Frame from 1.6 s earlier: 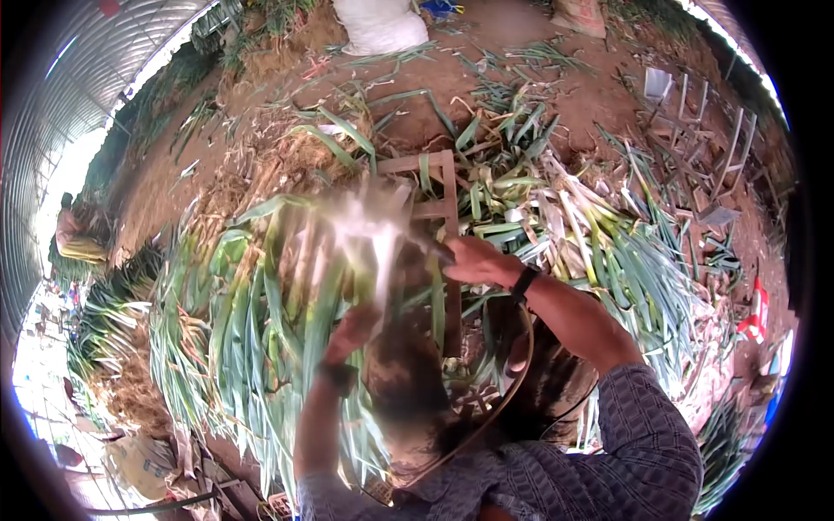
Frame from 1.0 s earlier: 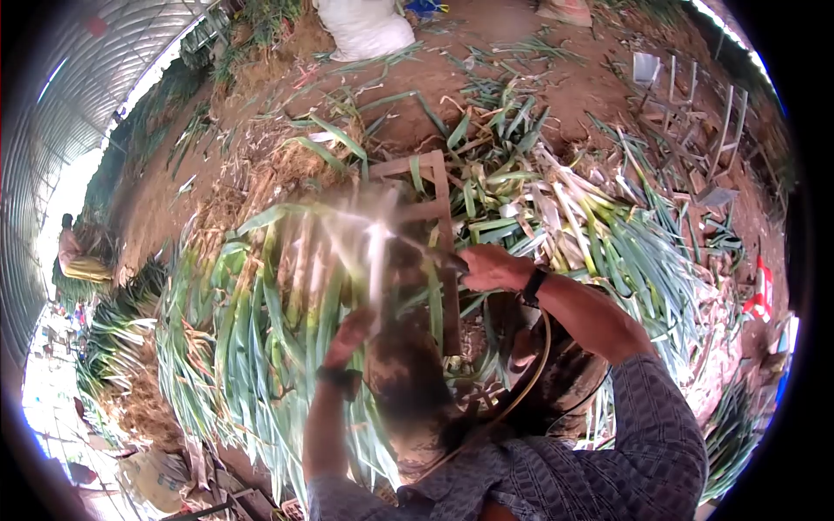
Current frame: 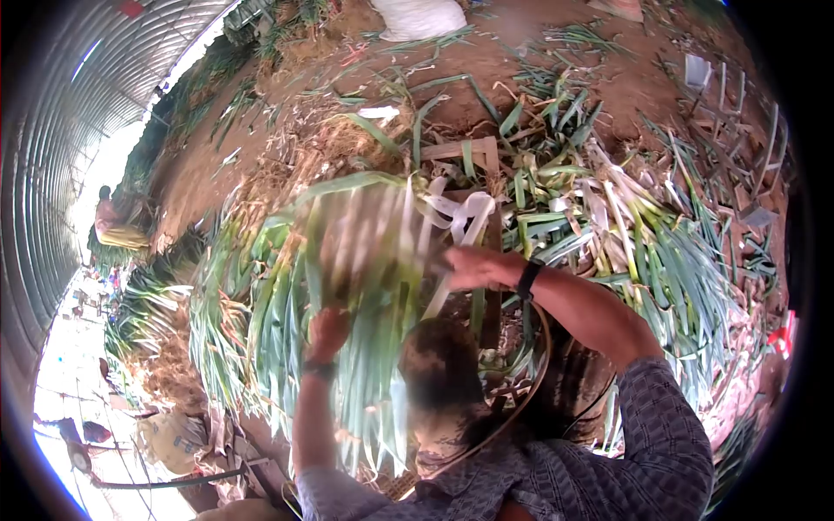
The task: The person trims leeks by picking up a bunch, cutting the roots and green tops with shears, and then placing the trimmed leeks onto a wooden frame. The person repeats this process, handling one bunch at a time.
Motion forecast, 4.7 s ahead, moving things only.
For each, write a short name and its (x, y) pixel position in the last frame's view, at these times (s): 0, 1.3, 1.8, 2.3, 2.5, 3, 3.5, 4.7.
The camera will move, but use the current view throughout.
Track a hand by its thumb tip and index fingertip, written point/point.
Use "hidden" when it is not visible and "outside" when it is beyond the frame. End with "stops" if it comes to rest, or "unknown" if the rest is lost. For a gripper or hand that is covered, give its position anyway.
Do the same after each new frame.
spray gun with hose: (437, 260) (433, 262) (425, 235) (422, 242) (418, 292) (433, 297) (436, 305) (426, 235)
leek with white stalk: (344, 258) (364, 268) (363, 270) (370, 269) (364, 257) (372, 249) (382, 257) (385, 271)
left hand: (346, 309)/(343, 305) (360, 325)/(348, 311) (361, 322)/(354, 310) (365, 319)/(365, 318) (347, 315)/(356, 307) (360, 297)/(363, 285) (371, 306)/(374, 295) (395, 338)/(391, 318)
right hand: (456, 280)/(452, 278) (461, 270)/(465, 266) (447, 257)/(449, 248) (436, 267)/(441, 255) (447, 305)/(447, 287) (473, 306)/(459, 298) (477, 317)/(460, 304) (441, 256)/(445, 239)

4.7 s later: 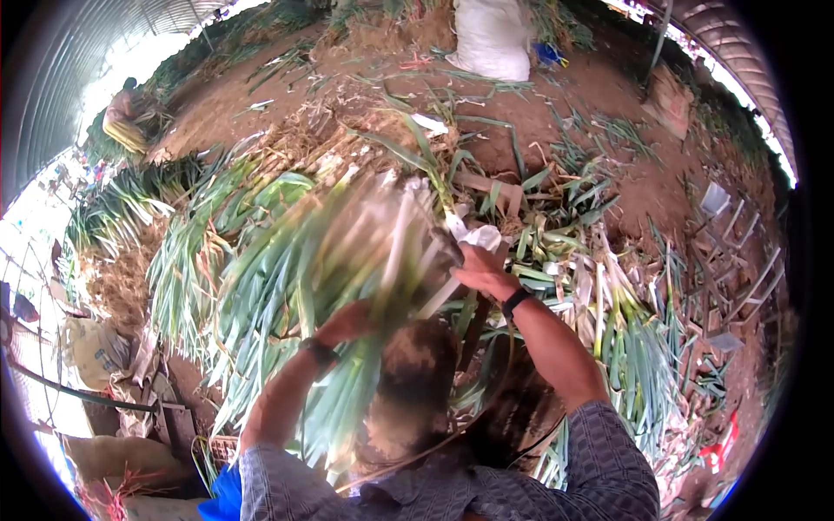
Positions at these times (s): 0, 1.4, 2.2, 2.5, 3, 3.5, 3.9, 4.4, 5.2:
spray gun with hose: (447, 245) (477, 267) (491, 230) (470, 261) (500, 256) (554, 202) (548, 208) (487, 265) (464, 309)
leek with white stalk: (392, 264) (430, 260) stops
long leek with green leaves: hidden (347, 258) (261, 282) (369, 240) (393, 275) (440, 234) (440, 210) (419, 252) (415, 257)
left hand: (384, 328)/(384, 309) (333, 288)/(328, 293) (245, 351)/(257, 358) (325, 281)/(334, 276) (369, 322)/(377, 305) (431, 221)/(435, 213) (423, 225)/(422, 220) (417, 306)/(409, 303) (387, 283)/(395, 272)
right hand: (454, 268)/(460, 256) (485, 296)/(492, 286) (487, 232)/(489, 241) (481, 281)/(480, 269) (503, 279)/(516, 277) (540, 235)/(544, 225) (533, 239)/(540, 224) (496, 302)/(502, 290) (484, 336)/(484, 322)

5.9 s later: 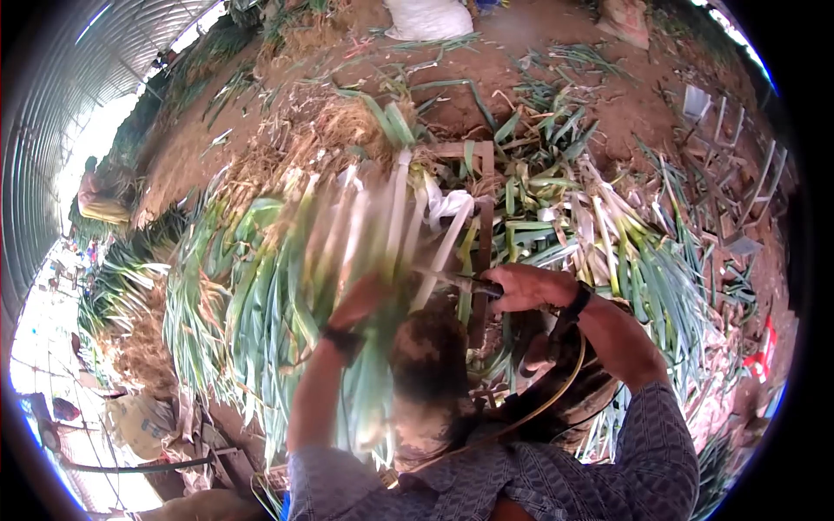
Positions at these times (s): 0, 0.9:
spray gun with hose: (468, 283) (444, 280)
long leek with green leaves: (391, 245) (378, 214)
left hand: (394, 296)/(393, 277) (381, 249)/(381, 235)
right hand: (495, 308)/(489, 291) (476, 303)/(472, 285)

